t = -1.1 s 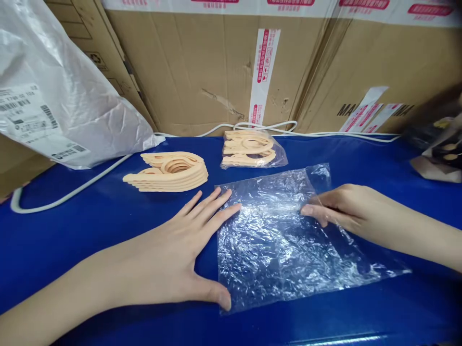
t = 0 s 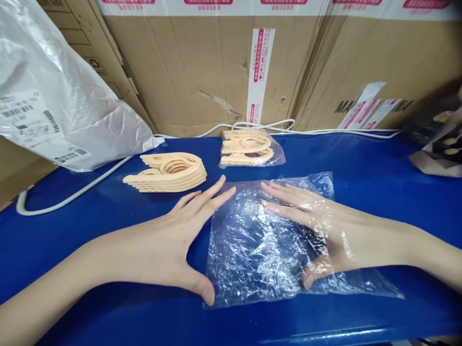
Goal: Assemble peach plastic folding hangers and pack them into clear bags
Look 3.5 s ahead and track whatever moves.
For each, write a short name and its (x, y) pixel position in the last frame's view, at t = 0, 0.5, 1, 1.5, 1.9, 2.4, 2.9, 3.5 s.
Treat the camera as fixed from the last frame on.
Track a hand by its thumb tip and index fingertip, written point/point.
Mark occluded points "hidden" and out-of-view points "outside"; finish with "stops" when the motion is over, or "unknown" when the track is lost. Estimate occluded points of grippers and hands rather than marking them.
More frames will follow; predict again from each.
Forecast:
empty clear plastic bag: (282, 239) (276, 233) (271, 236) (266, 237) stops
peach plastic folding hanger: (167, 164) (167, 164) (167, 164) (170, 160) (262, 226) (266, 233) (271, 234) (268, 227)
left hand: (214, 300)/(231, 188) (206, 229)/(215, 158) (160, 186)/(162, 143) (161, 180)/(162, 135) (245, 258)/(252, 192) (246, 273)/(252, 194) (243, 296)/(255, 195) (243, 283)/(250, 194)
right hand: (309, 284)/(265, 203) (325, 250)/(287, 196) (324, 262)/(279, 207) (320, 219)/(310, 217) (307, 220)/(294, 192) (304, 223)/(289, 200) (304, 216)/(291, 195) (301, 215)/(289, 197)

